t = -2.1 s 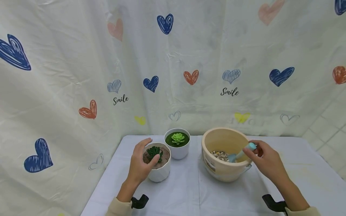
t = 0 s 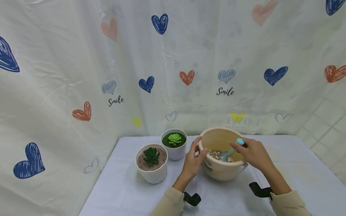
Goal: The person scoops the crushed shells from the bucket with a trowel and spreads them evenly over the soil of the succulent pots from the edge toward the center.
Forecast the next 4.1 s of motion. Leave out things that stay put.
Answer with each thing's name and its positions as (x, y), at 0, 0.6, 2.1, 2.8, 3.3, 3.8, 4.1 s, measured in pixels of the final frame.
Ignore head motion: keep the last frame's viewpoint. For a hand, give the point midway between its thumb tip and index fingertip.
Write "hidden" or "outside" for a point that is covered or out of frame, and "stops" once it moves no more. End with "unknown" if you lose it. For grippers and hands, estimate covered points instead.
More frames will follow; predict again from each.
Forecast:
light blue trowel: (231, 151) (229, 149) (243, 144) (238, 140) (233, 139) (222, 136) (212, 137)
left hand: (208, 143) (208, 143) (208, 143) (206, 142) (192, 148) (159, 144) (150, 147)
right hand: (238, 146) (242, 142) (266, 140) (263, 134) (256, 131) (244, 127) (233, 127)

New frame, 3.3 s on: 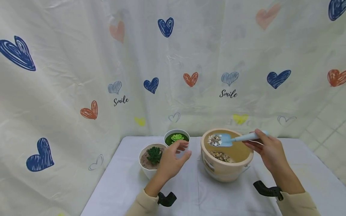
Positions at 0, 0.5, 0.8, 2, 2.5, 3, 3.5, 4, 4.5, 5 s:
light blue trowel: (235, 140) (224, 137) (215, 137) (193, 139) (187, 140) stops
left hand: (195, 148) (163, 143) (154, 146) (155, 159) stops
right hand: (258, 132) (246, 128) (235, 128) (210, 131) (202, 130) (200, 132) stops

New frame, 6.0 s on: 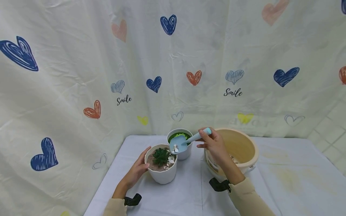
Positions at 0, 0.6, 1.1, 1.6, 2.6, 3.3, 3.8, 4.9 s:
light blue trowel: (189, 140) (189, 140) (188, 139) (188, 139) (187, 138) (187, 139) (188, 138) (247, 142)
left hand: (154, 156) (153, 153) (151, 152) (156, 157) (155, 155) (153, 153) (153, 153) (200, 157)
right hand: (203, 131) (203, 132) (202, 132) (201, 132) (200, 134) (200, 134) (203, 132) (266, 135)

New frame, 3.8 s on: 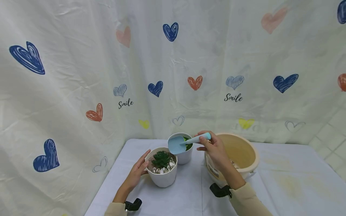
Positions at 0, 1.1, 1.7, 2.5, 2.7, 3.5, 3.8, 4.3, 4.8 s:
light blue trowel: (188, 142) (248, 146) (243, 149) (234, 153) stops
left hand: (153, 156) (200, 161) (218, 153) stops
right hand: (203, 136) (266, 140) (252, 143) (239, 146) (240, 146) (239, 145) (239, 146) (241, 145) (243, 143)

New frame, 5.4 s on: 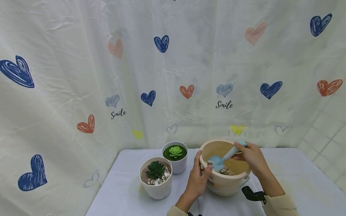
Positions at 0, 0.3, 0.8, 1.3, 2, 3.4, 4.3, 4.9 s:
light blue trowel: (225, 157) (225, 157) (225, 157) (226, 156) (229, 154) (221, 148) (195, 150) (190, 153)
left hand: (210, 158) (210, 158) (210, 158) (210, 158) (210, 158) (175, 160) (156, 168) (157, 170)
right hand: (239, 144) (240, 144) (241, 143) (241, 143) (248, 143) (243, 138) (212, 140) (206, 142)

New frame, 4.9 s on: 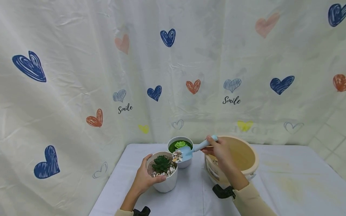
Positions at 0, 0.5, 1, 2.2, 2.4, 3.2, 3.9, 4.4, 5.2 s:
left hand: (162, 165) (162, 165) (162, 165) (160, 166) (159, 165) (158, 163) (155, 161) (154, 161) (161, 166)

